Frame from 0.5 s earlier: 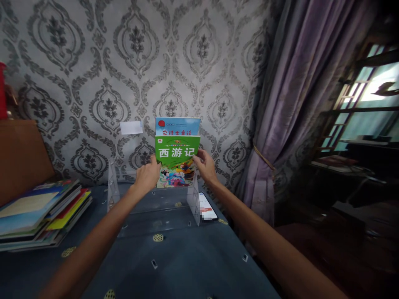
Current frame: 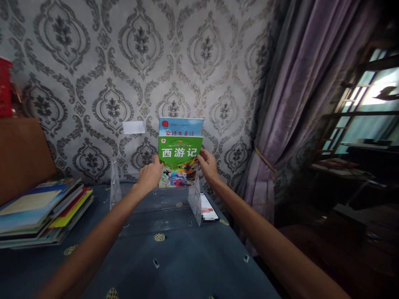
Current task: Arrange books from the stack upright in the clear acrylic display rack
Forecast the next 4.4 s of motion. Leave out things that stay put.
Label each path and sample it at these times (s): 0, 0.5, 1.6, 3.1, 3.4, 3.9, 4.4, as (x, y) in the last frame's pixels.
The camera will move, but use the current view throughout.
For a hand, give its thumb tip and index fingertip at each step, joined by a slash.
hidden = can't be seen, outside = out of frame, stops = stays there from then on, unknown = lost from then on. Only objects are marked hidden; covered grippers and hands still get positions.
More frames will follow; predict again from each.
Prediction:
right hand: (196, 155)/(193, 150) (196, 155)/(193, 150) (197, 197)/(192, 190) (173, 260)/(166, 260) (174, 259)/(166, 260) (175, 253)/(164, 256) (173, 257)/(164, 260)

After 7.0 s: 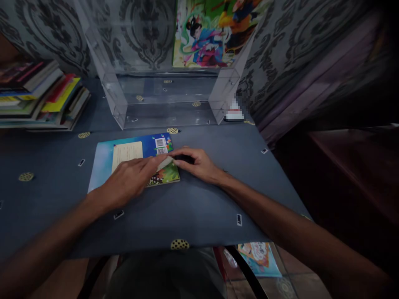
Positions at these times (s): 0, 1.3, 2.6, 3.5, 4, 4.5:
blue picture book with red carp cover: (133, 163) (159, 161) (167, 162) (161, 163) (166, 164) (165, 164)
left hand: (153, 170)/(167, 156) (168, 175)/(171, 173) (170, 178)/(184, 169) (170, 169)/(163, 173) (171, 170)/(169, 170) (174, 178)/(175, 175)
right hand: (174, 161)/(166, 157) (178, 168)/(170, 160) (178, 167)/(170, 167) (174, 170)/(169, 168) (176, 169)/(170, 171) (176, 168)/(172, 172)

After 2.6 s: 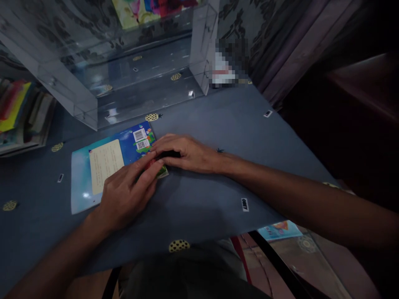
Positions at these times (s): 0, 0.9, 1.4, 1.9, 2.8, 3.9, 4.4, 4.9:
left hand: (153, 175)/(164, 163) (150, 166)/(145, 172) (150, 167)/(149, 167) (157, 175)/(158, 171) (147, 171)/(152, 172) (152, 170)/(151, 172) (157, 176)/(159, 173) (150, 172)/(153, 172)
right hand: (158, 161)/(150, 163) (154, 165)/(148, 165) (153, 166)/(150, 168) (154, 164)/(152, 168) (160, 167)/(147, 164) (157, 166)/(151, 169) (158, 166)/(152, 170) (169, 165)/(154, 173)

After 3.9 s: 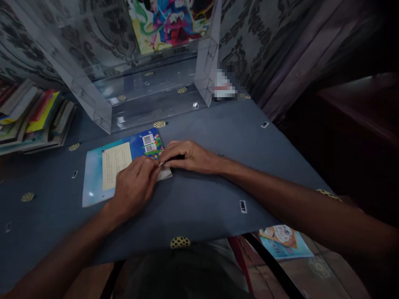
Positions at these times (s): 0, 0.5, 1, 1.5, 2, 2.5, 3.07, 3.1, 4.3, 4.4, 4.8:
left hand: (159, 168)/(158, 171) (163, 175)/(165, 172) (157, 170)/(160, 171) (165, 175)/(164, 174) (161, 174)/(163, 176) (165, 174)/(161, 173) (165, 170)/(159, 177) (165, 171)/(159, 177) (166, 177)/(169, 171) stops
right hand: (163, 166)/(158, 168) (164, 166)/(159, 169) (174, 166)/(160, 171) (176, 164)/(164, 172) (174, 172)/(162, 173) (166, 172)/(165, 176) (168, 170)/(163, 173) stops

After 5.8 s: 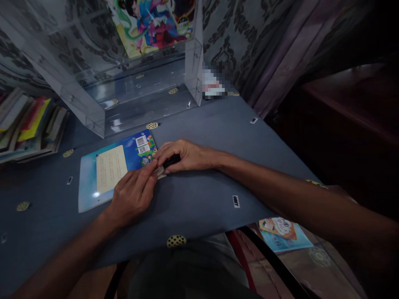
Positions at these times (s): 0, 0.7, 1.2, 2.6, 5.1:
blue picture book with red carp cover: (119, 169) (118, 168) (119, 169) (114, 170) (152, 241)
right hand: (165, 173)/(157, 171) (160, 171)/(154, 173) (162, 171)/(154, 173) (138, 160)/(128, 156) (204, 256)/(172, 219)

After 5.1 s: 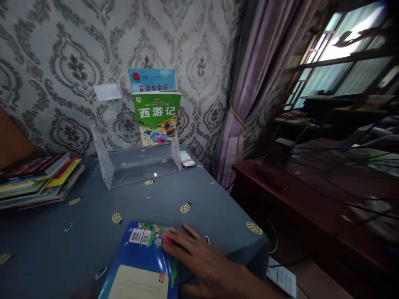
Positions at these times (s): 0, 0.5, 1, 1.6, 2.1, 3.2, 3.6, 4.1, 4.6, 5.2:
blue picture book with red carp cover: (144, 267) (147, 209) (154, 210) (155, 209) (154, 207) stops
right hand: (184, 294)/(161, 247) (174, 229)/(168, 228) (168, 214)/(175, 216) (171, 215)/(180, 215) (143, 192)/(140, 187) (162, 183)/(160, 176) (161, 184)/(160, 176) (164, 185)/(160, 179) (169, 225)/(160, 208) (151, 217)/(148, 203)

